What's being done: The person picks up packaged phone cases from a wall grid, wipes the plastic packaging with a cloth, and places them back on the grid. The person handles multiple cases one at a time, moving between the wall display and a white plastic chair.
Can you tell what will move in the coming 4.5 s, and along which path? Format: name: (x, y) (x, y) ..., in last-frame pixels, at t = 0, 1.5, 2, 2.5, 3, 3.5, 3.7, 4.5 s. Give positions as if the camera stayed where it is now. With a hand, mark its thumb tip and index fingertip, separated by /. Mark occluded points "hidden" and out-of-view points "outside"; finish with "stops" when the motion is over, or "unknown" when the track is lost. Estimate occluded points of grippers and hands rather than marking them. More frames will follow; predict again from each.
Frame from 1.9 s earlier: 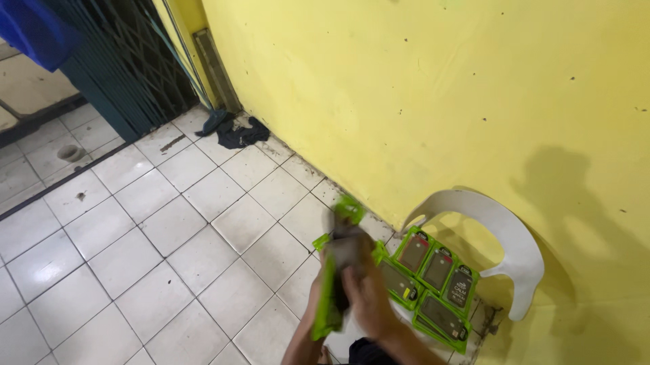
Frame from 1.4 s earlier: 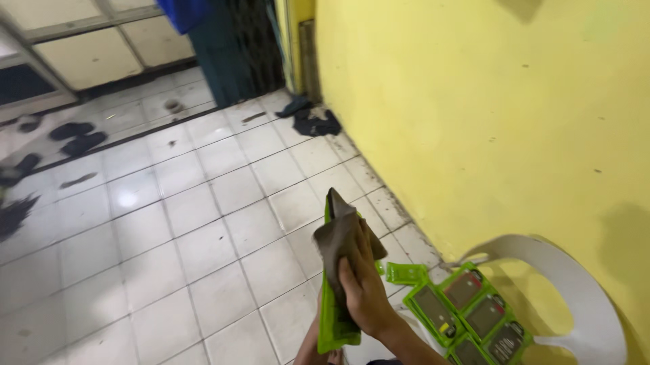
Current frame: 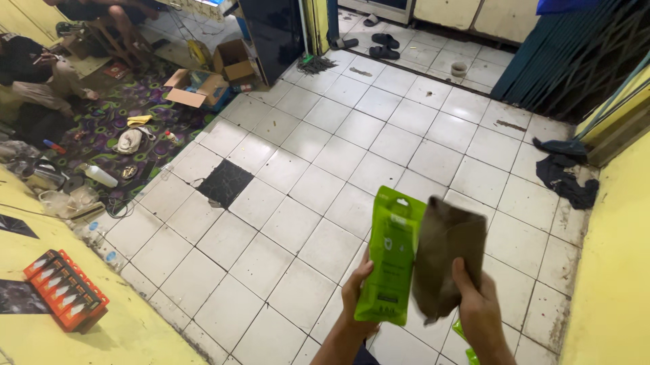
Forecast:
brown wiping cloth: (448, 255) (439, 285) (478, 364) outside outside outside stops
clear phone case in green packaging: (390, 255) (357, 250) (460, 321) outside outside outside outside (602, 167)
left hand: (371, 264)/(389, 235) (363, 259)/(351, 235) (438, 304)/(463, 320) outside outside outside (547, 364)/(542, 359) (626, 157)/(623, 135)
right hand: (458, 262)/(446, 274) (434, 291)/(430, 296) outside/(452, 345) outside outside outside outside (626, 172)/(633, 166)

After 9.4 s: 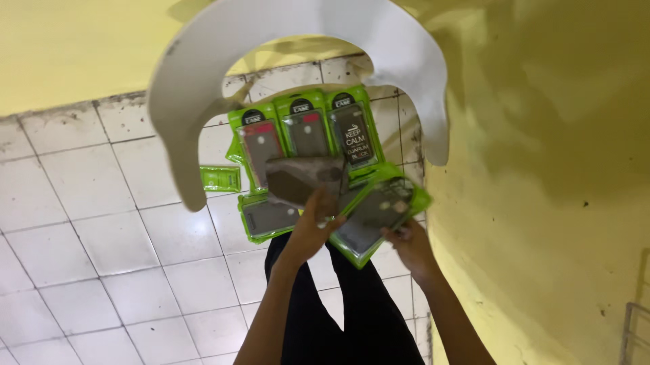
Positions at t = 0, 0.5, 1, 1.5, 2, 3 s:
brown wiping cloth: (305, 180) (282, 188) (314, 198) (260, 282) outside hidden
dark phone case in green packaging: (377, 215) (240, 284) outside outside outside outside
left hand: (339, 220)/(323, 191) (238, 297)/(235, 271) outside/(219, 331) outside outside outside
right hand: (383, 229)/(389, 219) (294, 175)/(293, 159) (328, 189)/(325, 173) (296, 313)/(287, 296) outside unknown

